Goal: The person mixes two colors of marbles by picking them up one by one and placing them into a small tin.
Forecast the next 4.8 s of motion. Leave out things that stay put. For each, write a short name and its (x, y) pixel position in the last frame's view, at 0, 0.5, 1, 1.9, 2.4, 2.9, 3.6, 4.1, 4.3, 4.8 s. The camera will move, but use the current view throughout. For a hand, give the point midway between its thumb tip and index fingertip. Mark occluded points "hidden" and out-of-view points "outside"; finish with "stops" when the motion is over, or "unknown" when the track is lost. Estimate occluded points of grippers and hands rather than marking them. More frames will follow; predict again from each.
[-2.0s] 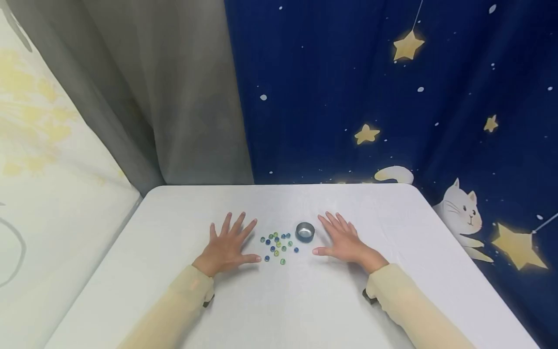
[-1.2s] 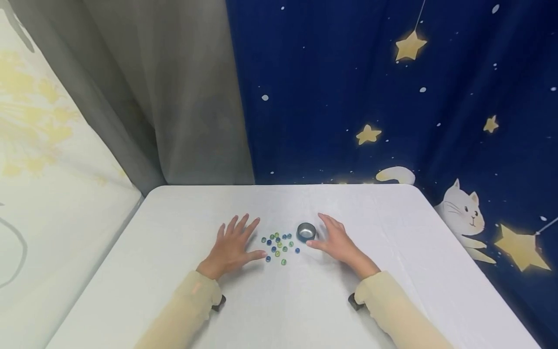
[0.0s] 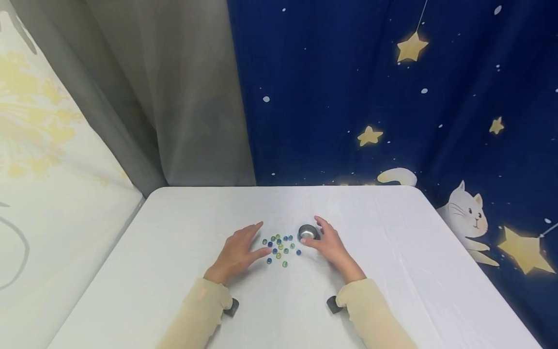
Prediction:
blue glass marble: (269, 261) (269, 261) (269, 261) (269, 261) (269, 261) (269, 261) (268, 260) (270, 256) (270, 254) (274, 248)
left hand: (261, 237) (262, 234) (263, 234) (263, 241) (264, 252) (264, 257) (264, 260) (265, 257) (265, 254) (269, 249)

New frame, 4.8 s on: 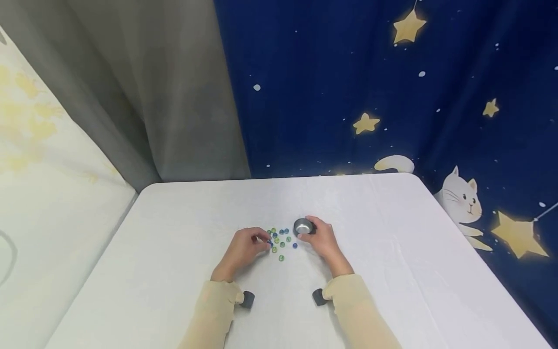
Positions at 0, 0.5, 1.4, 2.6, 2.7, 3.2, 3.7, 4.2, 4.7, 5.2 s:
blue glass marble: (269, 242) (274, 236) (284, 229) (294, 228) (295, 228) (296, 228) (298, 229) hidden hidden hidden
left hand: (264, 243) (268, 237) (279, 229) (289, 230) (290, 230) (290, 229) (291, 231) (290, 230) (282, 228) (257, 231)

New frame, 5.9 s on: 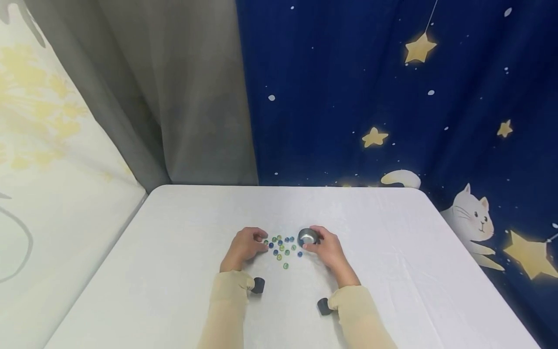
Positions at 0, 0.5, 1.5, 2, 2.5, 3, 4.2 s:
green glass marble: (266, 242) (266, 243) (266, 242) (271, 236) (278, 233) (284, 232) (301, 237)
left hand: (261, 243) (261, 244) (261, 243) (265, 238) (272, 235) (280, 233) (296, 239)

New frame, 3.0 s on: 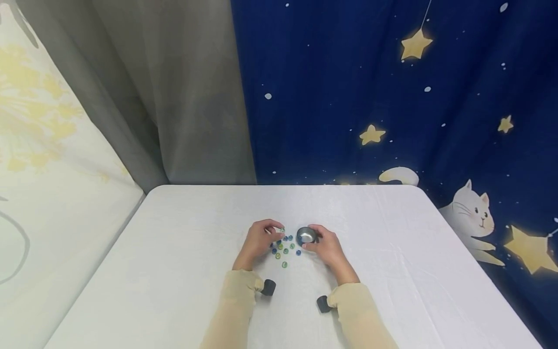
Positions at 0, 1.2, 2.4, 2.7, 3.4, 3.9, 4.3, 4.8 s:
green glass marble: (282, 231) (299, 235) hidden hidden hidden hidden hidden hidden
left hand: (278, 232) (295, 238) (289, 234) (283, 233) (269, 243) stops

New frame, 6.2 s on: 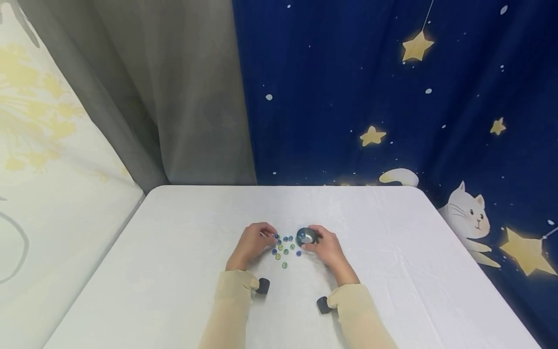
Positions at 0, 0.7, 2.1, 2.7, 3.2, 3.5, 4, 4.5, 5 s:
dark blue glass marble: (276, 236) (287, 235) (303, 235) hidden hidden hidden hidden hidden hidden
left hand: (271, 238) (282, 237) (296, 235) (286, 234) (274, 238) (269, 244) (269, 250) stops

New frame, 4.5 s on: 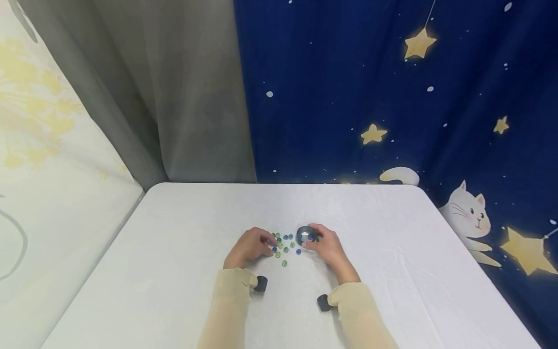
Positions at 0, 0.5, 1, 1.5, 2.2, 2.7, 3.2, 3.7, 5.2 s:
blue glass marble: (275, 249) (275, 248) (278, 241) (280, 239) (286, 234) (293, 232) (299, 232) (301, 233) hidden
left hand: (268, 251) (269, 251) (271, 244) (273, 240) (280, 235) (288, 233) (293, 233) (296, 234) (280, 248)

